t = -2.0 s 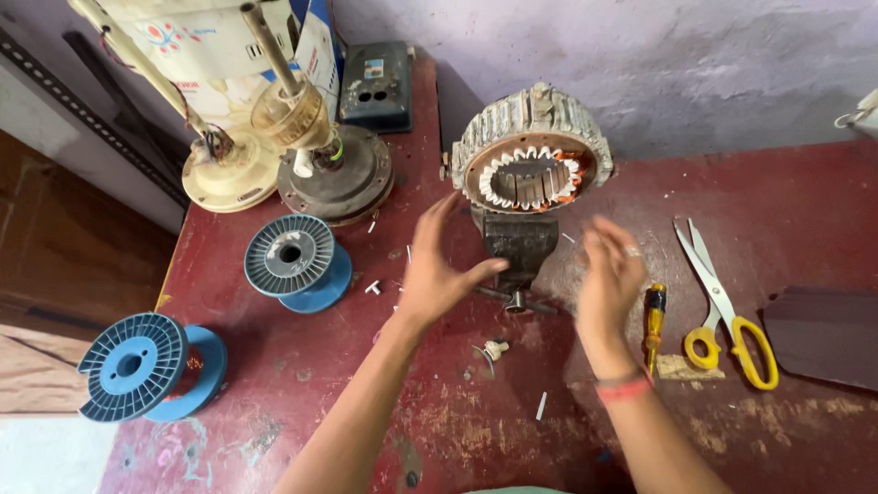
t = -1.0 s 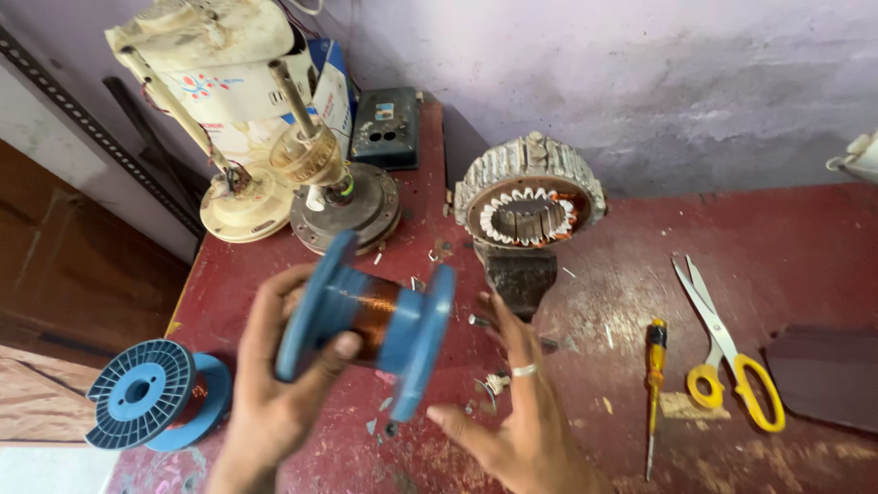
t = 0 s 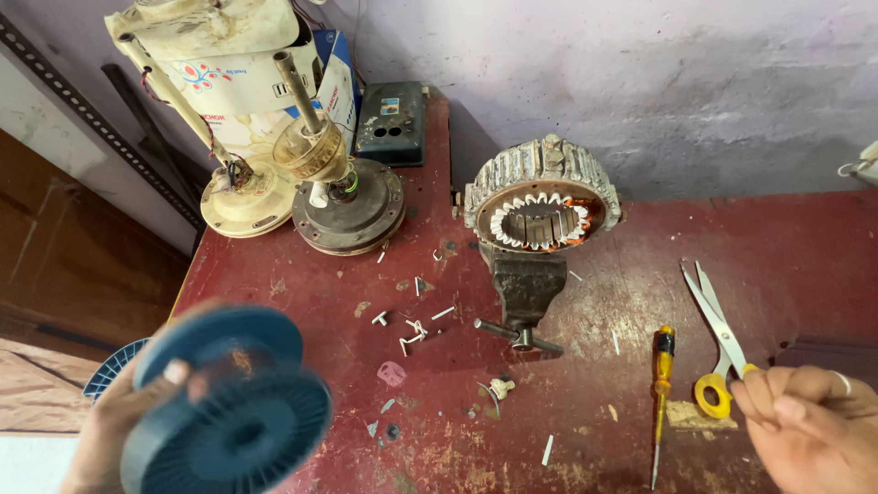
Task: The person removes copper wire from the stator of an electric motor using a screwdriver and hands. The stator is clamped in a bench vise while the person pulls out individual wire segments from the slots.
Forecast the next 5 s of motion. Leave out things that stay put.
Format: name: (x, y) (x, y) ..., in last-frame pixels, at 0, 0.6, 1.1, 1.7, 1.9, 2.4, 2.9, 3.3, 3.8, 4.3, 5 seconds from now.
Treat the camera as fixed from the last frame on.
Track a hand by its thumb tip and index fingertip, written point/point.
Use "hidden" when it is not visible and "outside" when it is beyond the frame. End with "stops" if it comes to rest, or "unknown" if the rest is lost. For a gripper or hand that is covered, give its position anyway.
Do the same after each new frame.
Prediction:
blue wire spool with grey face: (228, 401) (281, 377) (293, 393) stops
thin copper wire strand: (549, 377) (609, 425) (605, 398) (574, 280) (559, 263) (559, 280) (571, 294) (551, 249) (537, 216) (524, 209) (526, 251)
left hand: (218, 371)/(219, 309) (299, 399)/(296, 327) (364, 383)/(338, 316) (538, 290)/(553, 261) (540, 285)/(556, 254) (535, 281)/(555, 251) (550, 274)/(552, 255) (544, 266)/(535, 249) (410, 183)/(448, 183) (476, 126)/(511, 187) (471, 127)/(512, 188)
right hand: (786, 410)/(804, 433) (671, 446)/(702, 470) (636, 402)/(650, 409) (597, 295)/(612, 277) (562, 268)/(573, 250) (568, 298)/(570, 288) (588, 315)/(591, 303) (566, 249)/(573, 240) (539, 222)/(548, 224) (531, 215)/(537, 213) (532, 271)/(538, 263)

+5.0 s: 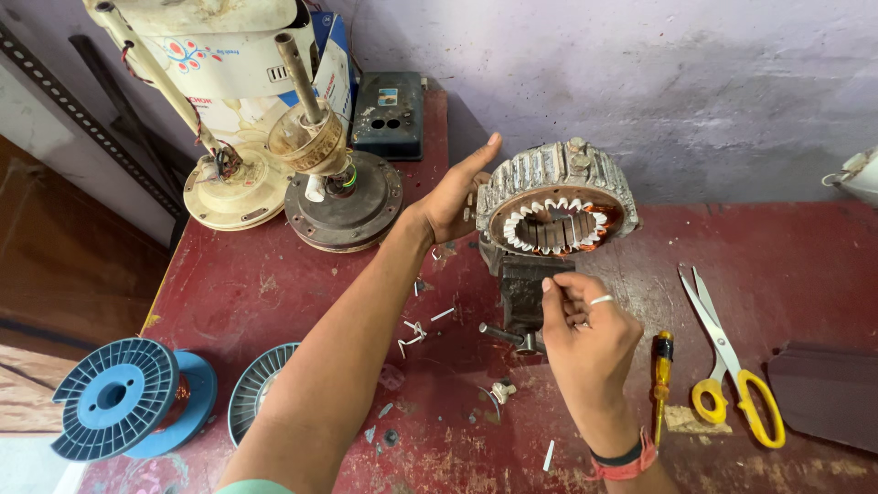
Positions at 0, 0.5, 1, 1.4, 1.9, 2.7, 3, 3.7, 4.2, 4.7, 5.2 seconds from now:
thin copper wire strand: (543, 263) (542, 253) (542, 248) (546, 243) (541, 240) (559, 256) (554, 248) (554, 244) (570, 257) (577, 250) (563, 268)
left hand: (491, 136)/(527, 199) (484, 142)/(526, 201) (469, 230)/(495, 185) (550, 263)/(538, 211) (544, 264)/(540, 216) (540, 267)/(537, 213) (541, 266)/(538, 211) (518, 256)/(489, 209) (571, 265)/(586, 286) (585, 260)/(592, 280) (549, 289)/(553, 313)
right hand: (550, 284)/(557, 276) (548, 272)/(550, 258) (550, 266)/(550, 251) (559, 249)/(554, 236) (549, 243)/(556, 239) (580, 265)/(587, 255) (649, 178)/(621, 188) (644, 163)/(573, 160) (645, 170)/(577, 165) (640, 171)/(585, 166) (633, 177)/(581, 168)

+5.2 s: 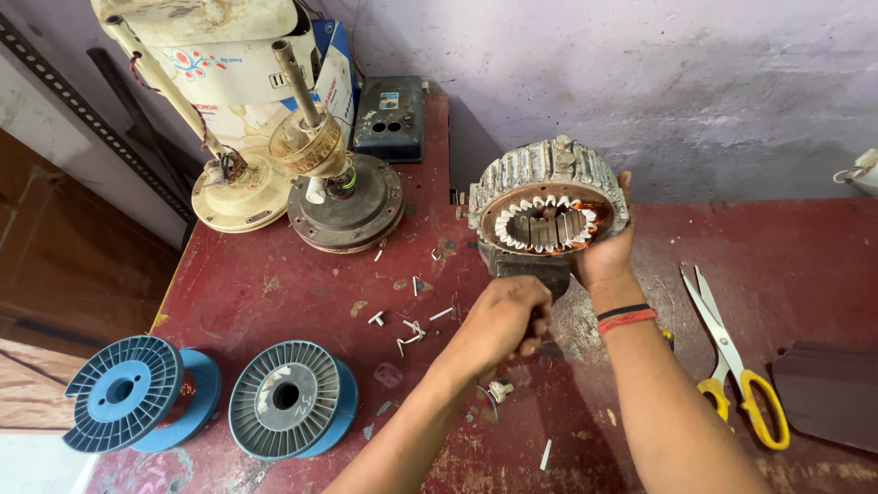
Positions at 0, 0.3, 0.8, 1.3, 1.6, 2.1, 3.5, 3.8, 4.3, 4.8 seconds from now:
thin copper wire strand: (557, 268) (565, 294) (571, 283) (562, 255) (564, 252) (559, 252) (563, 255) (559, 257) (572, 306) (545, 381)
left hand: (541, 289)/(545, 313) (563, 325)/(574, 335) (567, 331)/(567, 309) (553, 300)/(548, 248) (551, 300)/(550, 253) (550, 308)/(552, 252) (552, 308)/(552, 253) (559, 309)/(549, 257) (581, 352)/(583, 349) (525, 482)/(532, 472)
right hand: (630, 175)/(577, 166) (621, 198)/(585, 187) (615, 223)/(609, 227) (615, 237)/(584, 206) (586, 251)/(565, 216) (569, 257)/(566, 205) (568, 256)/(571, 201) (556, 253)/(561, 206) (555, 256)/(564, 208) (554, 260)/(561, 218)

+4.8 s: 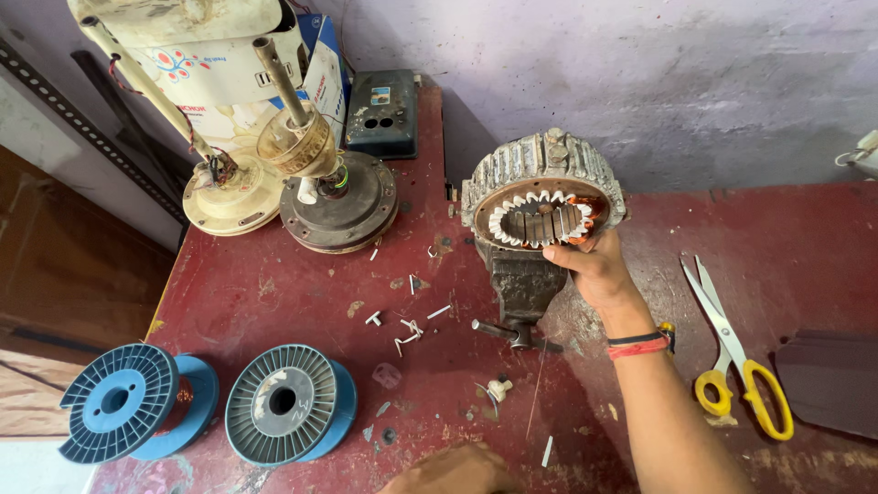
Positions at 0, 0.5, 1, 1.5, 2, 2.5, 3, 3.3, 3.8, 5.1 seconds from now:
thin copper wire strand: (539, 377) (537, 249) (531, 246) (533, 247) (538, 247) (563, 320) (567, 326) (544, 247) (551, 255) (528, 253)
left hand: (519, 479)/(528, 469) (529, 251)/(501, 203) (527, 253)/(521, 215) (526, 254)/(522, 216) (525, 251)/(523, 218) (527, 252)/(526, 215) (523, 254)/(522, 210) (524, 255)/(526, 214) (525, 256)/(521, 207) (523, 255)/(519, 209)
right hand: (547, 254)/(553, 211) (547, 254)/(555, 209) (540, 252)/(550, 205) (542, 253)/(548, 208) (548, 251)/(546, 209) (549, 250)/(548, 207) (552, 249)/(552, 209) (552, 251)/(555, 211) (570, 272)/(579, 265) (542, 257)/(543, 255)

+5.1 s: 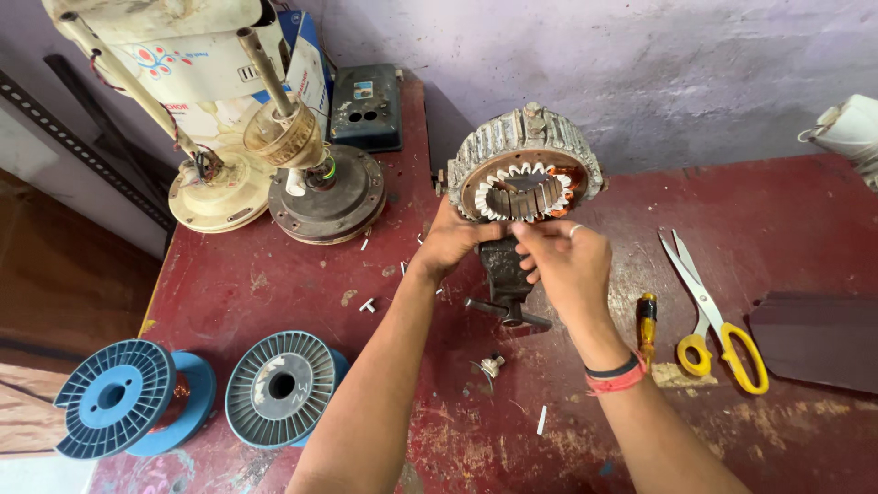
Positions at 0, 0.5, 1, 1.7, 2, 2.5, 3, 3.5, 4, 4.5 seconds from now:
thin copper wire strand: (513, 228) (538, 259) (540, 302) (531, 337) (537, 306) (539, 309) (537, 297) (541, 218) (511, 199) (506, 196)
left hand: (509, 230)/(502, 187) (508, 233)/(505, 186) (509, 232)/(505, 186) (469, 256)/(462, 231) (528, 273)/(543, 245) (539, 273)/(549, 251) (542, 268)/(548, 247) (541, 249)/(535, 230) (417, 189)/(443, 185) (453, 138)/(484, 153)
right hand: (526, 229)/(527, 229) (546, 276)/(543, 277) (537, 432)/(533, 435) (570, 355)/(563, 357) (537, 307)/(545, 300) (535, 369)/(541, 353) (528, 367)/(535, 359) (566, 227)/(548, 205) (538, 222)/(515, 190) (524, 221)/(511, 190)

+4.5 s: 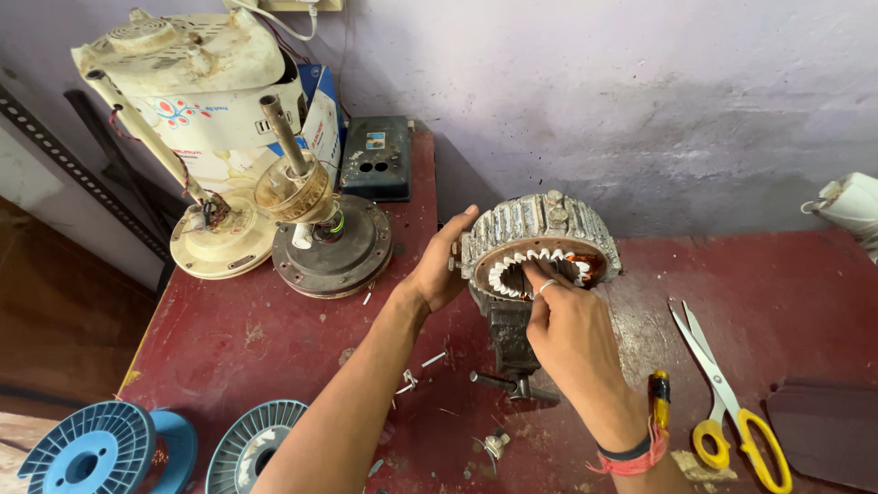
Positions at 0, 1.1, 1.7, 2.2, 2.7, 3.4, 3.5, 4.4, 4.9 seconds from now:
thin copper wire strand: (524, 272) (547, 299) (546, 300) (542, 298) (534, 290) (550, 299) (552, 295) (566, 277) (566, 278)
left hand: (472, 209)/(503, 225) (477, 218)/(503, 224) (443, 261)/(471, 223) (534, 301)/(531, 262) (515, 294)/(496, 246) (551, 310)/(552, 330) (552, 308)/(553, 328) (560, 300)/(558, 303) (561, 295)/(556, 297)
right hand: (543, 301)/(530, 267) (548, 328)/(552, 309) (539, 332)/(549, 306) (534, 330)/(544, 300) (648, 246)/(631, 244) (586, 277)/(598, 200) (614, 248)/(588, 198) (647, 212)/(557, 214) (648, 215)/(555, 218)

